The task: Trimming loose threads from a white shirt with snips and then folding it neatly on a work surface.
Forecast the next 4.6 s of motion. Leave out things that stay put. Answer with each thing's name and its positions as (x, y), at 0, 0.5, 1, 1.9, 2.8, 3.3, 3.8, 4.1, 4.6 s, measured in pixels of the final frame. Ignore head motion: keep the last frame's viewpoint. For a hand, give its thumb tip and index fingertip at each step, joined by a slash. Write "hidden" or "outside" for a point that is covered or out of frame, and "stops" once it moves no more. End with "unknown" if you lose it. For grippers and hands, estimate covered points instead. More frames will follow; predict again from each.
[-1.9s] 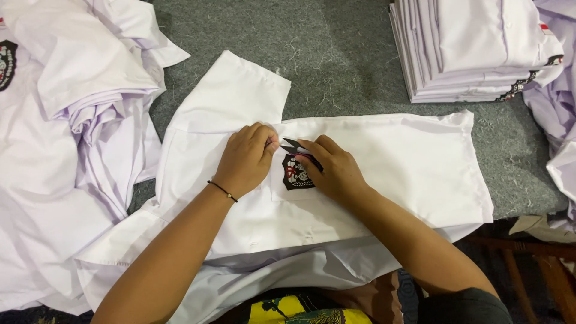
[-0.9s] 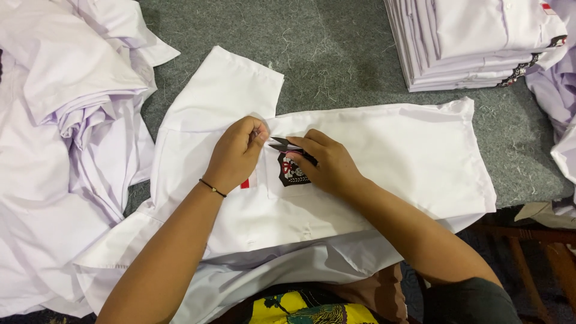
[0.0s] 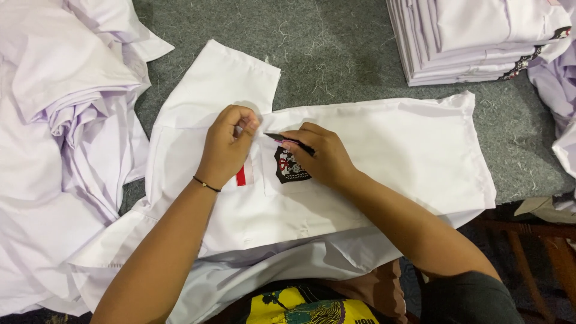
black and pink thread snips: (290, 142) (313, 123) (320, 110) (299, 130) (289, 138) stops
left hand: (255, 121)/(254, 124) (246, 38)/(246, 53) (271, 72)/(276, 50) (263, 135)/(264, 135) (265, 125)/(261, 133) stops
right hand: (288, 142)/(282, 132) (312, 123)/(301, 115) (324, 111)/(314, 109) (299, 134)/(295, 121) (287, 138)/(282, 131) stops

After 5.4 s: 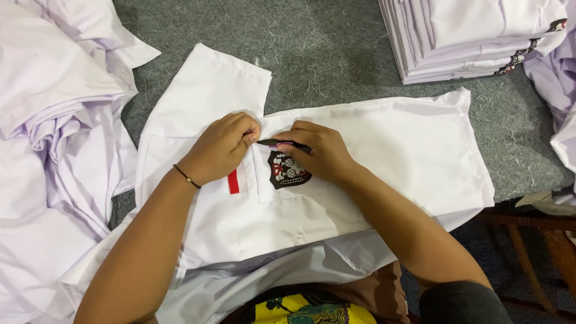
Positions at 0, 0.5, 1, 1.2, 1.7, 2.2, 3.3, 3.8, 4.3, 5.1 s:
black and pink thread snips: (284, 144) (286, 142) (285, 143) (285, 144) (284, 143) (285, 142) (303, 128) (337, 97) (333, 64) (310, 146)
left hand: (257, 132)/(254, 140) (251, 137)/(254, 134) (252, 135)/(254, 137) (252, 133)/(255, 134) (254, 134)/(256, 138) (257, 132)/(254, 139) (240, 111)/(243, 123) (282, 73)/(291, 29) (272, 166)/(276, 150) (273, 157)/(275, 156)
right hand: (281, 145)/(275, 136) (283, 144)/(277, 135) (283, 146)/(277, 137) (283, 145)/(276, 136) (282, 146)/(275, 137) (282, 143)/(275, 135) (298, 123)/(288, 116) (337, 100)/(341, 86) (341, 79)/(341, 58) (303, 153)/(300, 137)

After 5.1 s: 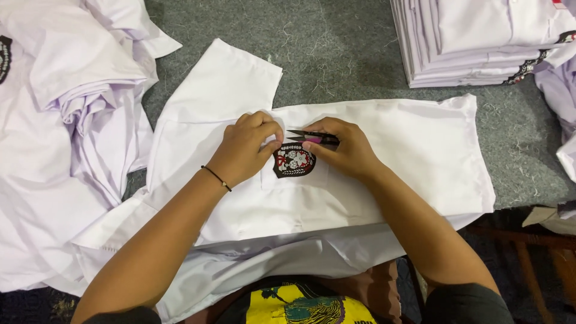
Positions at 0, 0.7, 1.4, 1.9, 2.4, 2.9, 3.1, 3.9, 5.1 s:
white short-sleeved shirt with badge: (288, 187) (288, 187) (288, 187) (288, 187) (288, 187) (288, 187) (288, 187) (291, 187) (296, 170)
black and pink thread snips: (312, 138) (303, 142) (299, 147) (303, 147) (332, 114) (348, 100) (354, 77) (360, 73) (360, 73)
left hand: (277, 146)/(278, 145) (272, 138)/(271, 142) (273, 138)/(271, 143) (272, 136)/(271, 142) (265, 94)/(266, 109) (285, 115)/(295, 81) (267, 150)/(271, 119) (174, 118)/(168, 112) (153, 236)/(116, 223)
right hand: (305, 142)/(303, 127) (299, 146)/(296, 133) (297, 147)/(295, 137) (296, 146)/(294, 137) (324, 113)/(327, 99) (341, 105)/(350, 90) (356, 88)/(359, 70) (455, 108)/(456, 100) (479, 167)/(496, 186)

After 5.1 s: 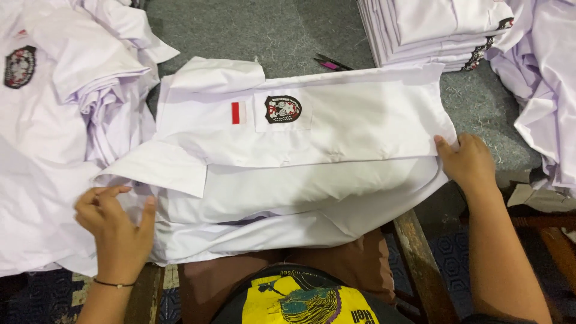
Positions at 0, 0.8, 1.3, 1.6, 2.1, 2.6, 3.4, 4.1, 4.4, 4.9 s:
white short-sleeved shirt with badge: (284, 157) (284, 165) (285, 169) (286, 168) (283, 180) (281, 187) (275, 179) stops
left hand: (155, 203)/(123, 191) (150, 195)/(155, 182) (146, 194)/(81, 177) (158, 192)/(94, 165) (114, 198)/(99, 186) (119, 222)/(101, 210) (226, 147)/(213, 121) (202, 148)/(188, 124) stops
right hand: (440, 136)/(457, 152) (451, 138)/(461, 130) (454, 141)/(464, 134) (453, 141)/(463, 135) (460, 139)/(463, 129) (457, 157)/(453, 149) (343, 114)/(349, 92) (247, 165)/(251, 129) (297, 158)/(300, 123) (437, 114)/(461, 90)

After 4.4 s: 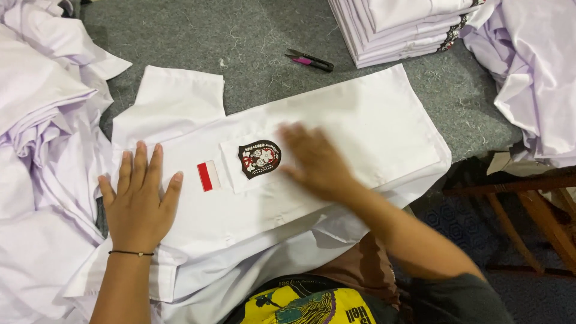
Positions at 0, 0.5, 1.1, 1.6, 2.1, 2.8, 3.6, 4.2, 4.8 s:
left hand: (177, 177)/(158, 149) (178, 178)/(159, 148) (181, 177)/(161, 148) (182, 178)/(162, 148) (180, 176)/(160, 146) (239, 179)/(221, 142) (135, 216)/(105, 188) (214, 183)/(198, 150) (130, 191)/(93, 161)
right hand: (285, 170)/(284, 132) (425, 105)/(447, 77) (395, 117)/(401, 90) (257, 165)/(255, 126) (319, 115)/(325, 83) (267, 160)/(265, 125) (393, 110)/(406, 90) (311, 133)/(310, 102) (402, 95)/(414, 72)

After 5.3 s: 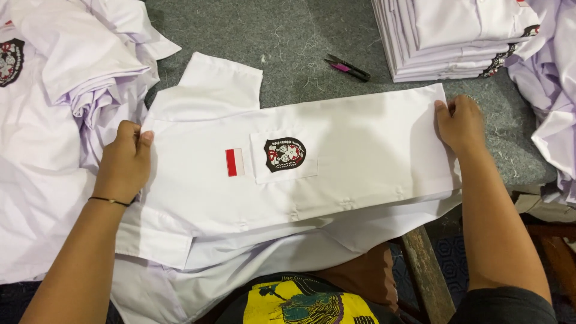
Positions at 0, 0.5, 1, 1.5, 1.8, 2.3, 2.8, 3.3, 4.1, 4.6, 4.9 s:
white short-sleeved shirt with badge: (286, 187) (287, 186) (288, 185) (288, 187) (288, 186) (288, 185) (288, 186) (288, 182) (292, 149) (297, 121) (291, 111)
left hand: (147, 133)/(140, 137) (158, 138)/(141, 132) (191, 81)/(172, 59) (208, 67)/(214, 54) (247, 103)/(255, 83) (192, 38)/(178, 5) (259, 97)/(264, 70) (182, 95)/(163, 63) (139, 42)/(131, 42) outside outside
right hand: (440, 101)/(450, 113) (441, 105)/(452, 111) (438, 94)/(448, 106) (437, 95)/(447, 106) (438, 94)/(446, 107) (438, 95)/(446, 107) (438, 95)/(446, 106) (438, 96)/(448, 107) (487, 51)/(492, 59) outside outside

